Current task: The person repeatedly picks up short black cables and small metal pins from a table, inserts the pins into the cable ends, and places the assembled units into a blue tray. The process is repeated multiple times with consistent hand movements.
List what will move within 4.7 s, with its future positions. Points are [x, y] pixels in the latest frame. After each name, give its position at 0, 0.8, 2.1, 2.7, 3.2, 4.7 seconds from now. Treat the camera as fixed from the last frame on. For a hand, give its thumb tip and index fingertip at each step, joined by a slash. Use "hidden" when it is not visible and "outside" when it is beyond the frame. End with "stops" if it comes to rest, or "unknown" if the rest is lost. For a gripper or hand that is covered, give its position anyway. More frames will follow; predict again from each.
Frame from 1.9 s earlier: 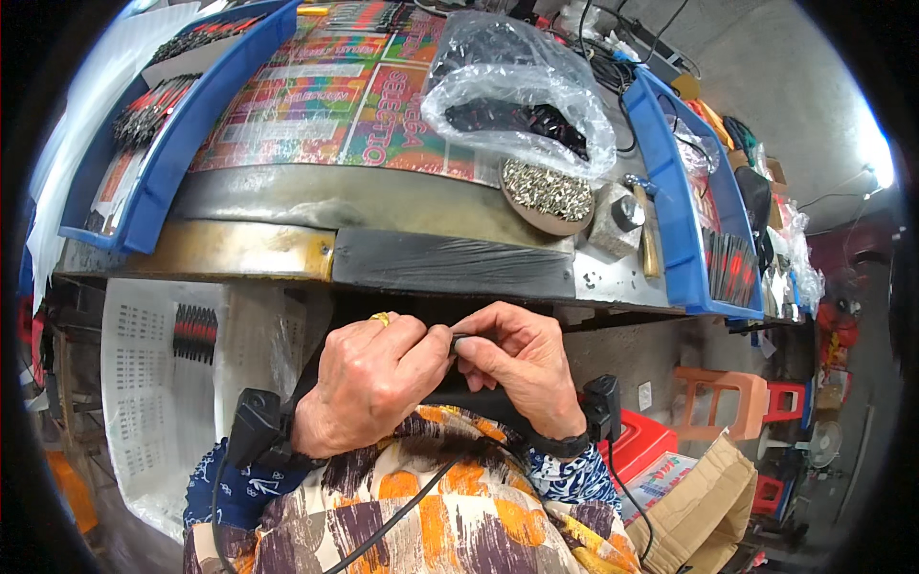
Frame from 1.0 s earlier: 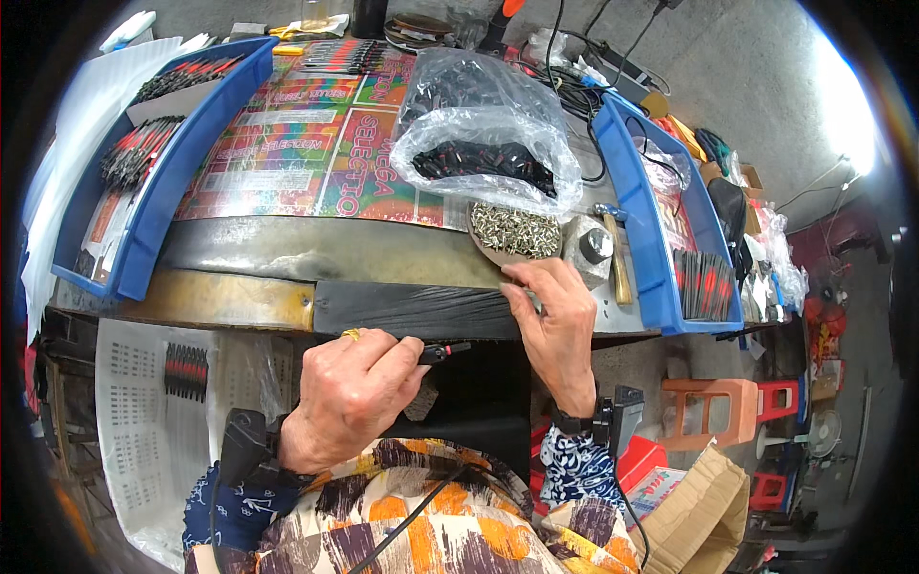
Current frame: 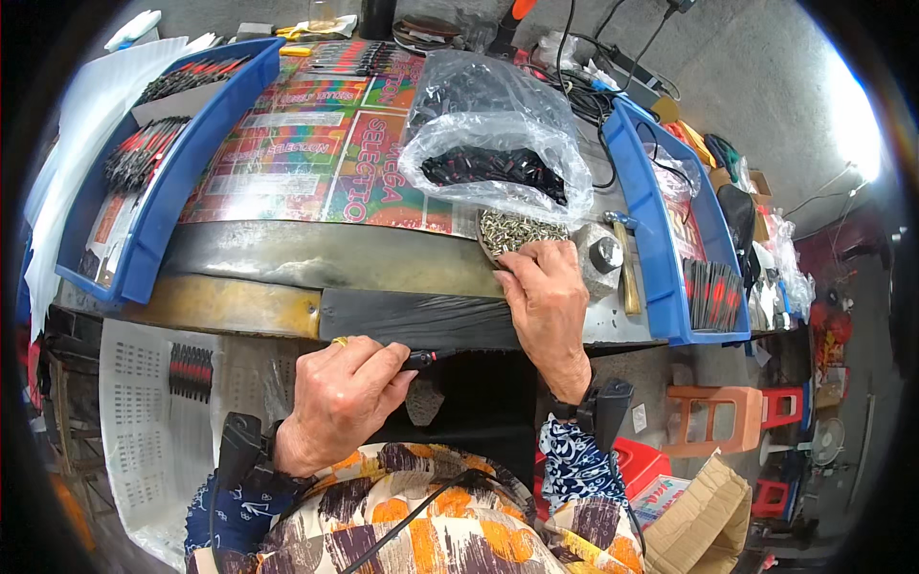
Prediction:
black and red snips with black end cap: [416, 359] [415, 368] [427, 380] [431, 377] [431, 381] [433, 373]
left hand: [404, 375]/[402, 353] [402, 383]/[398, 363] [410, 399]/[409, 378] [406, 394]/[411, 370] [413, 399]/[414, 377] [423, 384]/[422, 374]
right hand: [503, 277]/[508, 259] [524, 278]/[524, 271] [437, 393]/[445, 382] [434, 378]/[448, 360] [442, 374]/[427, 365] [442, 361]/[435, 364]

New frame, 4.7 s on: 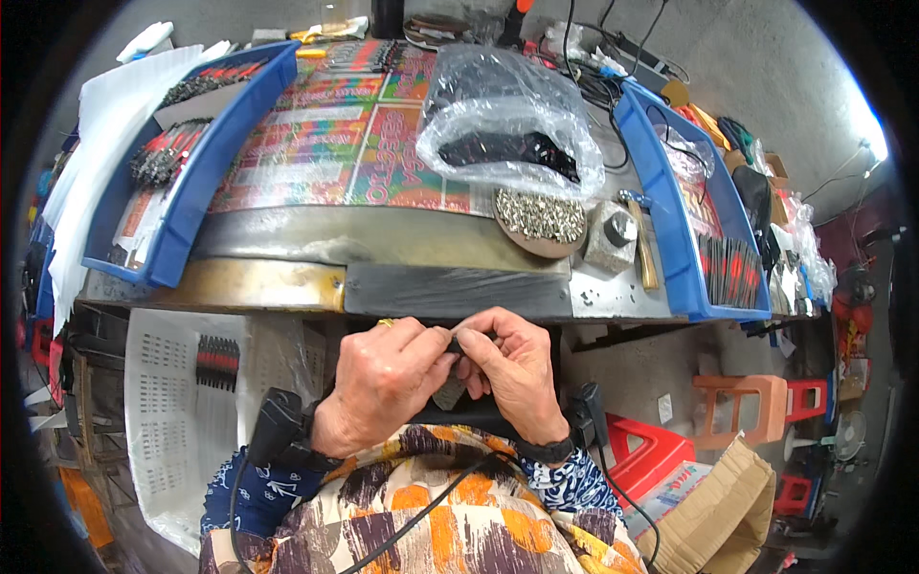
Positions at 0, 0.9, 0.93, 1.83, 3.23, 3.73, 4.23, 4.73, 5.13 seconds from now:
black and red snips with black end cap: [454, 344] [348, 92] [350, 90] [377, 79] [357, 74] stops
black and red snip blade half: hidden hidden hidden hidden hidden hidden [234, 103] [287, 156] [363, 257]
left hand: [444, 355]/[443, 344] [335, 96]/[343, 86] [337, 94]/[345, 85] [356, 78]/[363, 75] [180, 152]/[176, 148] [159, 133]/[160, 128] [220, 128]/[219, 111] [290, 183]/[295, 158] [371, 268]/[382, 249]
right hand: [463, 332]/[455, 337] [498, 301]/[502, 288] [497, 301]/[503, 288] [506, 306]/[505, 293] [560, 290]/[570, 280] [726, 248]/[726, 244] [719, 248]/[725, 234] [720, 261]/[725, 259] [675, 241]/[678, 235]

